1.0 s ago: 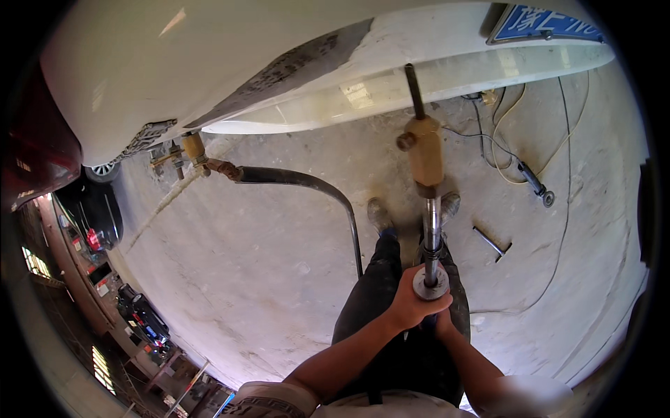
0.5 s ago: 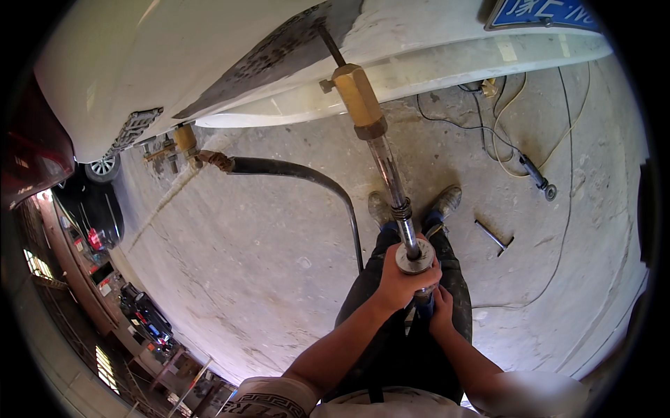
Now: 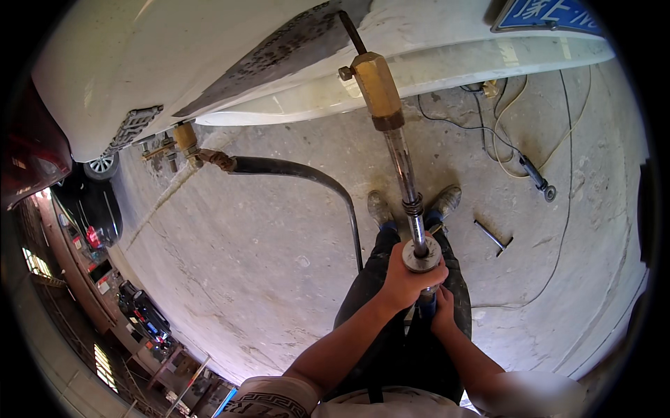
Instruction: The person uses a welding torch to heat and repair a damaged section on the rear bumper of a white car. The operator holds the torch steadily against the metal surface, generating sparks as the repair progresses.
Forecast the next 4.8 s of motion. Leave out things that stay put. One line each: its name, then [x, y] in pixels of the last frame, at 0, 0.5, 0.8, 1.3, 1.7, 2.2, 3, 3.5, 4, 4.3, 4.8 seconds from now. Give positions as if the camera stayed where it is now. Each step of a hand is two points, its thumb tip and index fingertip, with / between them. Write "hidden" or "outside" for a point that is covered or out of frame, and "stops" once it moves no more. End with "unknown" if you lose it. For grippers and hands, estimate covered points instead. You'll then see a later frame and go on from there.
slide hammer welding puller with brass head: [398, 154] [426, 150] [455, 143] [414, 175] [437, 153] [443, 154] [425, 149] [415, 160] [424, 152] stops
left hand: [447, 271]/[438, 257] [469, 272]/[460, 259] [493, 272]/[484, 263] [467, 271]/[457, 264] [465, 262]/[455, 257] [467, 264]/[457, 258] [460, 268]/[452, 258] [456, 272]/[449, 263] [458, 272]/[449, 264] [455, 272]/[448, 264] [453, 267]/[446, 256]
right hand: [436, 283]/[424, 287] [456, 283]/[445, 290] [482, 284]/[469, 291] [468, 286]/[457, 291] [460, 283]/[449, 285] [458, 285]/[449, 287] [449, 291]/[442, 296] [457, 288]/[445, 292] [454, 289]/[441, 297] stops

